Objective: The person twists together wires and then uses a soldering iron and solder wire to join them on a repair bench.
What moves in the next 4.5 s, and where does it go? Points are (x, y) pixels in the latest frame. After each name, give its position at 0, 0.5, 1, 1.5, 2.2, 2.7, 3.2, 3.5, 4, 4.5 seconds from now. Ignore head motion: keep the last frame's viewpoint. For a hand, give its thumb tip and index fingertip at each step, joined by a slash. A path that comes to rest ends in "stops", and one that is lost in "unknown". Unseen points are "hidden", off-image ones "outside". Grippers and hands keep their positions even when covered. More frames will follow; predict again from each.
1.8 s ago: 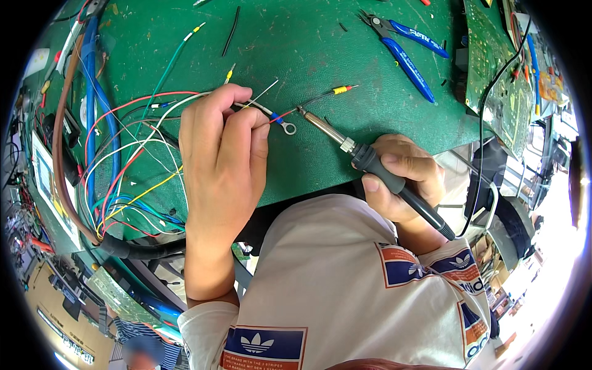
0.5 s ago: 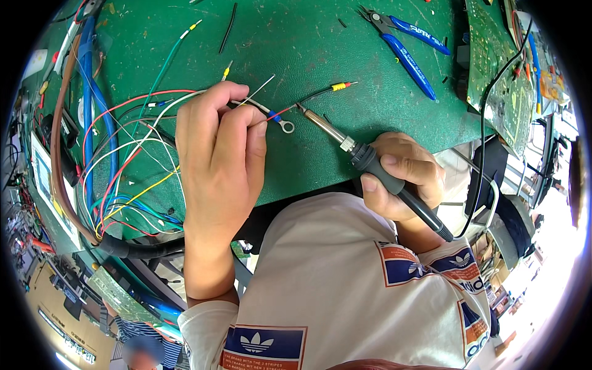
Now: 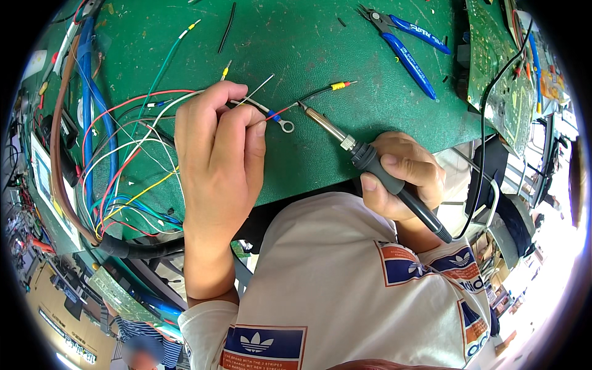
soldering iron: (367, 159) (366, 159) (365, 159) (365, 159) (366, 159) (368, 161) (372, 163) (378, 163) (383, 167) (385, 168)
solder wire: (253, 93) (253, 93) (253, 93) (253, 93) (253, 93) (252, 93) (252, 92) (252, 96) (253, 103) (254, 105)
right hand: (359, 177)/(389, 156) (354, 176)/(385, 161) (354, 175)/(384, 160) (353, 175)/(384, 160) (354, 174)/(384, 161) (357, 177)/(384, 161) (361, 180)/(389, 166) (363, 181)/(397, 165) (365, 190)/(402, 168) (367, 194)/(404, 169)

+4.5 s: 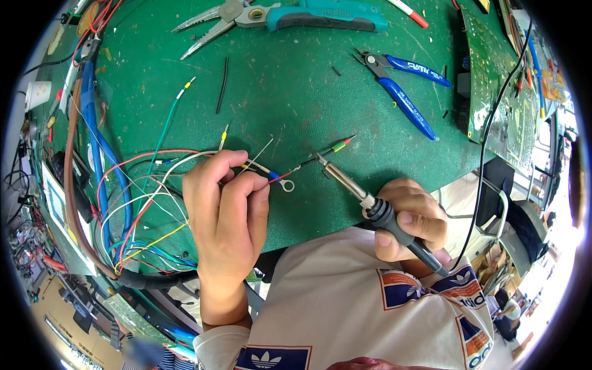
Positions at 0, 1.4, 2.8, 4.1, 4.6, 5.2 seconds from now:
soldering iron: (382, 215) (382, 207) (381, 208) (374, 209) (378, 202) (370, 199)
solder wire: (255, 159) (254, 157) (244, 149) (246, 152) (246, 168) (268, 171)
left hand: (261, 187)/(257, 179) (260, 183)/(260, 186) (256, 179)/(251, 185) (255, 184)/(254, 188) (243, 175)/(230, 173) (258, 180)/(254, 177)
right hand: (366, 238)/(400, 217) (367, 228)/(400, 212) (365, 234)/(401, 214) (372, 231)/(398, 212) (367, 217)/(397, 201) (358, 215)/(388, 197)

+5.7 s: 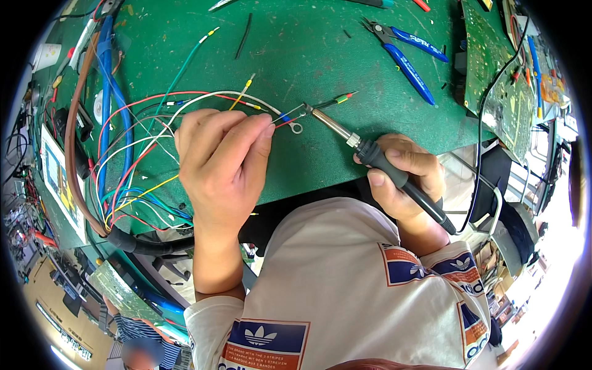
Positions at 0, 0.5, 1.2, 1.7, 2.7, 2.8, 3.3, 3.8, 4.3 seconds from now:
solder wire: (279, 117) (269, 105) (264, 106) (259, 99) stops
left hand: (268, 127)/(266, 119) (252, 121)/(256, 107) (265, 138)/(264, 128) (265, 127)/(263, 122) stops
right hand: (360, 174)/(390, 155) (363, 174)/(393, 156) (370, 172)/(401, 154) (370, 176)/(401, 158) (361, 182)/(388, 158) (357, 177)/(384, 161) (355, 177)/(381, 160) (355, 177)/(381, 160) (358, 177)/(387, 159)

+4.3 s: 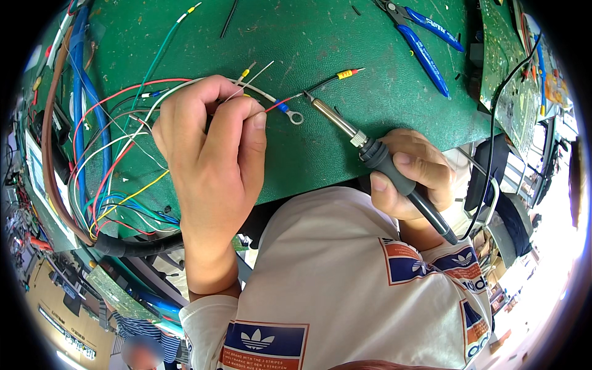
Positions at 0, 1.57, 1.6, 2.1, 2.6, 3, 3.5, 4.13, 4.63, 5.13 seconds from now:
soldering iron: (376, 156) (381, 158) (380, 158) (378, 158) (381, 160) (378, 158) (386, 162) (392, 160) (382, 157) (378, 155)
right hand: (363, 174)/(399, 157) (369, 177)/(404, 160) (369, 177)/(404, 160) (367, 176)/(400, 160) (369, 178)/(404, 160) (367, 176)/(401, 158) (372, 183)/(408, 161) (377, 185)/(414, 162) (371, 180)/(405, 157) (368, 178)/(400, 155)

